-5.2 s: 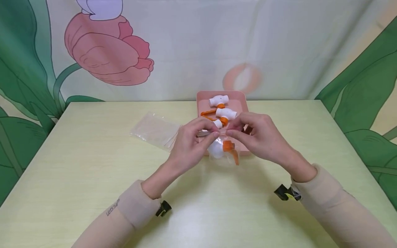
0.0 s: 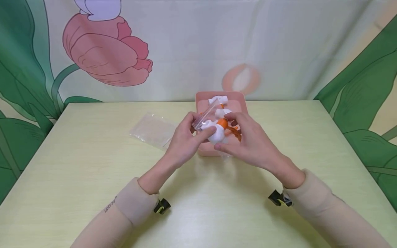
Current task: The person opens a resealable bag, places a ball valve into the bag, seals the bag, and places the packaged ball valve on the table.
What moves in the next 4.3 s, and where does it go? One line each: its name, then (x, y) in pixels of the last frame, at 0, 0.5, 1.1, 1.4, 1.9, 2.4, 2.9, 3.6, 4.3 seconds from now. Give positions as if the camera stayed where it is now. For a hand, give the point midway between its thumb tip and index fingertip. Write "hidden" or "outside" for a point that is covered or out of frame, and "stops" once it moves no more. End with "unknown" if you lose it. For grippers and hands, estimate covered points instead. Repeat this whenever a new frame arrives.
white and orange ball valve in clear bag: (219, 132) (221, 132) (222, 133) (227, 133) (244, 130) (262, 127) (280, 128) (289, 129) (298, 124)
left hand: (206, 125) (207, 125) (209, 127) (208, 126) (189, 126) (180, 134) (171, 135) (167, 138) (164, 135)
right hand: (213, 133) (214, 132) (217, 134) (222, 133) (237, 131) (254, 130) (267, 132) (277, 132) (285, 128)

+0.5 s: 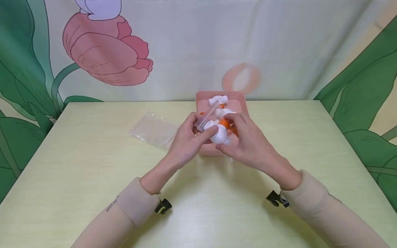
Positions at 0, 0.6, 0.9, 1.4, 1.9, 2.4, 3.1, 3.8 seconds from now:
white and orange ball valve in clear bag: (221, 132) (223, 133) (227, 133) (245, 130) (262, 127) (280, 128) (289, 128) (299, 124)
left hand: (207, 125) (209, 127) (208, 126) (190, 126) (180, 134) (171, 135) (168, 138) (164, 135)
right hand: (214, 132) (217, 134) (222, 133) (237, 131) (254, 130) (267, 132) (277, 132) (285, 128)

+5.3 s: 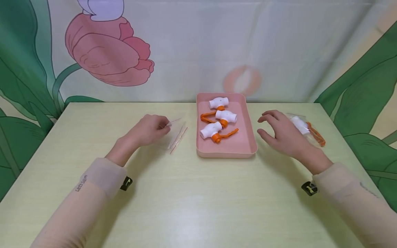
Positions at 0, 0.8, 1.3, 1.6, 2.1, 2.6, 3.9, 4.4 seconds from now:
clear resealable bag: (164, 129) (173, 127) (185, 133) (198, 134) (214, 135) (216, 139) (218, 142) (218, 149)
left hand: (169, 127) (173, 126) (183, 129) (189, 131) (200, 138) (204, 140) (214, 140) (214, 142)
right hand: (248, 127) (231, 132) (223, 135) (216, 135) (214, 133) (216, 132) (219, 135) (218, 141)

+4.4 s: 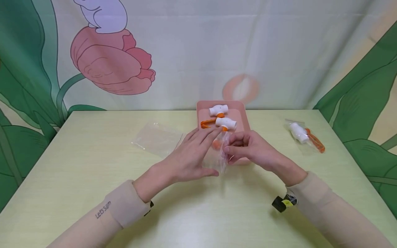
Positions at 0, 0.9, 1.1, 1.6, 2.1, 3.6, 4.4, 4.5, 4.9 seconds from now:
left hand: (214, 148) (210, 147) (210, 148) (206, 144) stops
right hand: (218, 147) (217, 149) (217, 150) (216, 147) (218, 144) (223, 141) (221, 139) stops

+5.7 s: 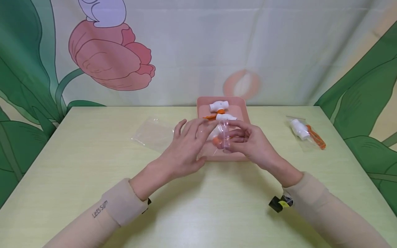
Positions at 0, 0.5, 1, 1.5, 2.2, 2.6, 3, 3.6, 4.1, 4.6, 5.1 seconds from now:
clear resealable bag: (215, 138) (215, 139) (215, 142) (213, 141) (213, 140) (214, 138) (213, 140) (211, 143) (210, 144) (208, 142) (206, 142)
left hand: (205, 138) (198, 137) (197, 139) (198, 139) (193, 137) (189, 134) (195, 138) (203, 140) (202, 141) (198, 141) (196, 141)
right hand: (219, 133) (221, 133) (221, 137) (218, 140) (220, 137) (219, 136) (217, 139) (213, 142) (214, 143) (222, 124) (215, 132)

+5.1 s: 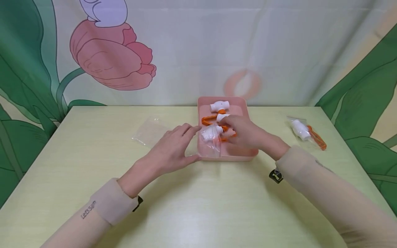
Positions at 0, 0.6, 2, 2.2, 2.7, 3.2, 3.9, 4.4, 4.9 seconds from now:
clear resealable bag: (206, 142) (204, 141) (201, 143) (201, 142) (201, 142) (199, 140) (198, 138) (200, 136) (204, 134)
white ball valve with orange handle: (213, 134) hidden hidden hidden (233, 121) (236, 117) (237, 116) (234, 121) (226, 125)
right hand: (215, 132) (202, 134) (211, 129) (215, 125) (229, 121) (232, 115) (236, 112) (233, 117) (227, 122)

